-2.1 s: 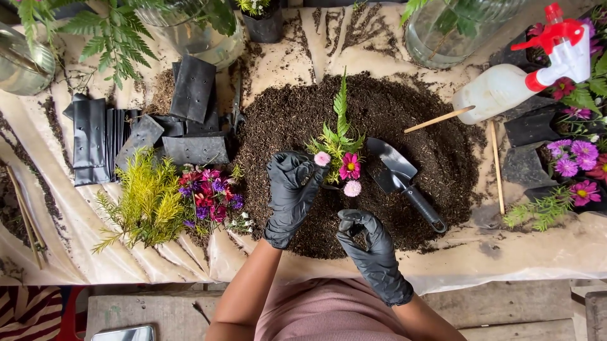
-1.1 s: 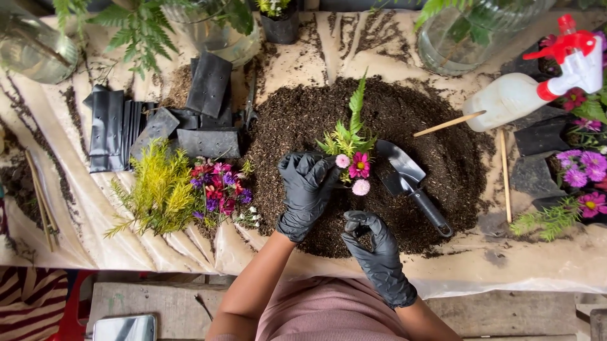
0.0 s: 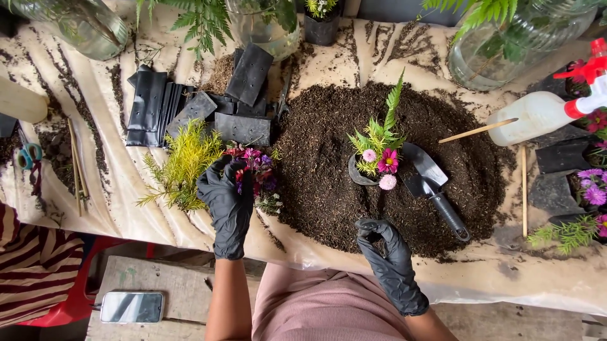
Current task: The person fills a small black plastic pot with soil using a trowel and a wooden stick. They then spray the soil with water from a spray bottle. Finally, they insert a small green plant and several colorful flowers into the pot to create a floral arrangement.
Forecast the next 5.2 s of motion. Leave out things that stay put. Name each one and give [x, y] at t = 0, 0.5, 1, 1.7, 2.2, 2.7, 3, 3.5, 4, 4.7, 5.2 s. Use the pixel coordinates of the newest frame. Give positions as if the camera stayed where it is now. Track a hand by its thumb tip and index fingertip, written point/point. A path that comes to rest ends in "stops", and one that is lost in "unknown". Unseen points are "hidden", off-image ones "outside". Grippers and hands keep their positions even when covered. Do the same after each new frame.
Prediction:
purple daisy flower: hidden hidden [289, 197] [351, 228] [364, 185] [371, 182] [367, 180] [367, 180] [367, 179] [371, 176] [373, 175]
left hand: [247, 169]/[243, 165] [258, 178]/[251, 174] [289, 197]/[293, 193] [359, 221]/[358, 205] [359, 180]/[373, 166] [374, 173]/[372, 172] [366, 181]/[367, 160] [369, 179]/[365, 157] [368, 181]/[362, 160] [341, 190]/[337, 168] [372, 188]/[361, 143]
right hand: [373, 230]/[364, 225] [367, 233]/[360, 228] [361, 220]/[348, 218] [353, 219]/[366, 207] [402, 215]/[395, 208] [380, 223]/[373, 227] [377, 223]/[373, 216] [375, 222]/[376, 216] [379, 226]/[383, 209] [386, 203]/[393, 191] [369, 172]/[412, 139]

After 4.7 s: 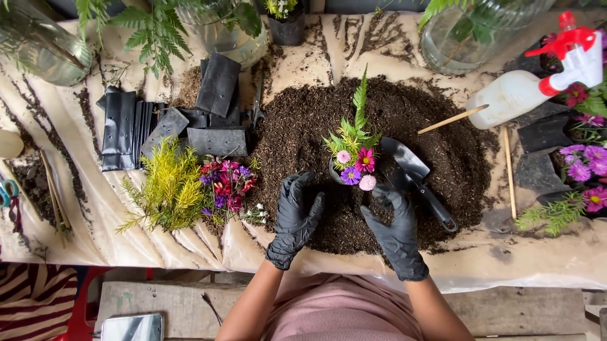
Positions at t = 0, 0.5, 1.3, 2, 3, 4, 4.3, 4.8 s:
small black pot with fern and flowers: [353, 165] [353, 163] [348, 165] [345, 169] [323, 14] [322, 30] [318, 20] [315, 22]
small pale pink flower: [343, 156] [344, 155] [338, 158] [333, 164] outside outside outside outside
purple daisy flower: [351, 175] [351, 174] [347, 177] [343, 182] [316, 12] [317, 25] [313, 14] [310, 15]
left hand: [320, 193]/[312, 172] [350, 188]/[334, 144] [346, 187]/[336, 153] [348, 189]/[328, 157] [335, 202]/[345, 183] [335, 240]/[340, 225] [336, 196]/[343, 177] [337, 192]/[343, 177]
right hand: [368, 201]/[374, 187] [345, 173]/[385, 134] [363, 155]/[366, 138] [371, 148]/[350, 141] [306, 32]/[326, 4] [350, 6]/[332, 8] [309, 29]/[315, 6] [310, 24]/[313, 6]

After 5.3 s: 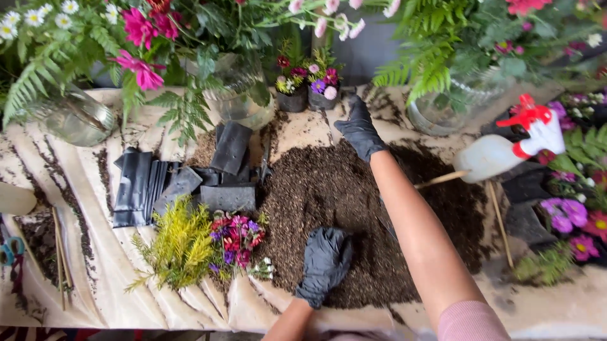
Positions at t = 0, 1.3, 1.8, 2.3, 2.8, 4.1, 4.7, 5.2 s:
black garden trowel: hidden [458, 243] [445, 250] [487, 275] [441, 257] [488, 266] stops
pile of dark potting soil: [365, 218] [365, 218] [367, 220] [375, 230] [374, 230] [369, 230] [372, 230] [370, 222]
left hand: [349, 242]/[348, 236] [354, 252]/[352, 232] [357, 256]/[339, 222] [357, 259]/[337, 222] stops
right hand: [335, 123]/[349, 94] [461, 262]/[475, 250] [439, 257]/[435, 256] [482, 303]/[504, 295] [429, 277]/[441, 266] [388, 317]/[427, 256] [392, 269]/[403, 220] [434, 267]/[431, 242]

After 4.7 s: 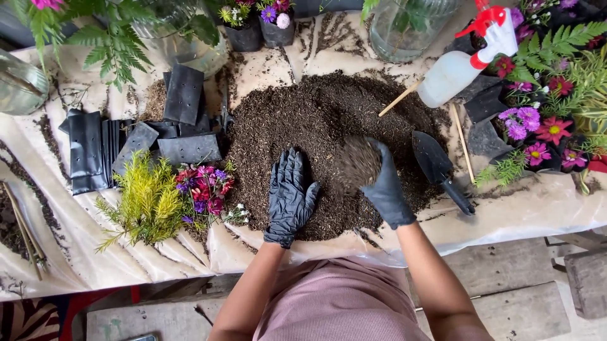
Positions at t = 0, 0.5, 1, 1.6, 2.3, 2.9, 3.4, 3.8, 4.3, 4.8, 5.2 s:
left hand: [319, 184]/[302, 153] [319, 186]/[300, 153] [318, 185]/[300, 154] [319, 182]/[300, 153] [314, 183]/[298, 154] [313, 185]/[297, 155] [312, 185]/[298, 156] [312, 184]/[297, 157] [310, 185]/[301, 160] [303, 171]/[293, 155] [306, 177]/[290, 149]
right hand: [356, 190]/[362, 141] [397, 189]/[393, 166] [365, 153]/[366, 139] [315, 166]/[317, 134] [352, 170]/[362, 128] [358, 165]/[369, 143] [332, 131]/[337, 113] [320, 132]/[323, 122] [321, 130]/[328, 140] [336, 187]/[347, 140] [345, 209]/[362, 155]

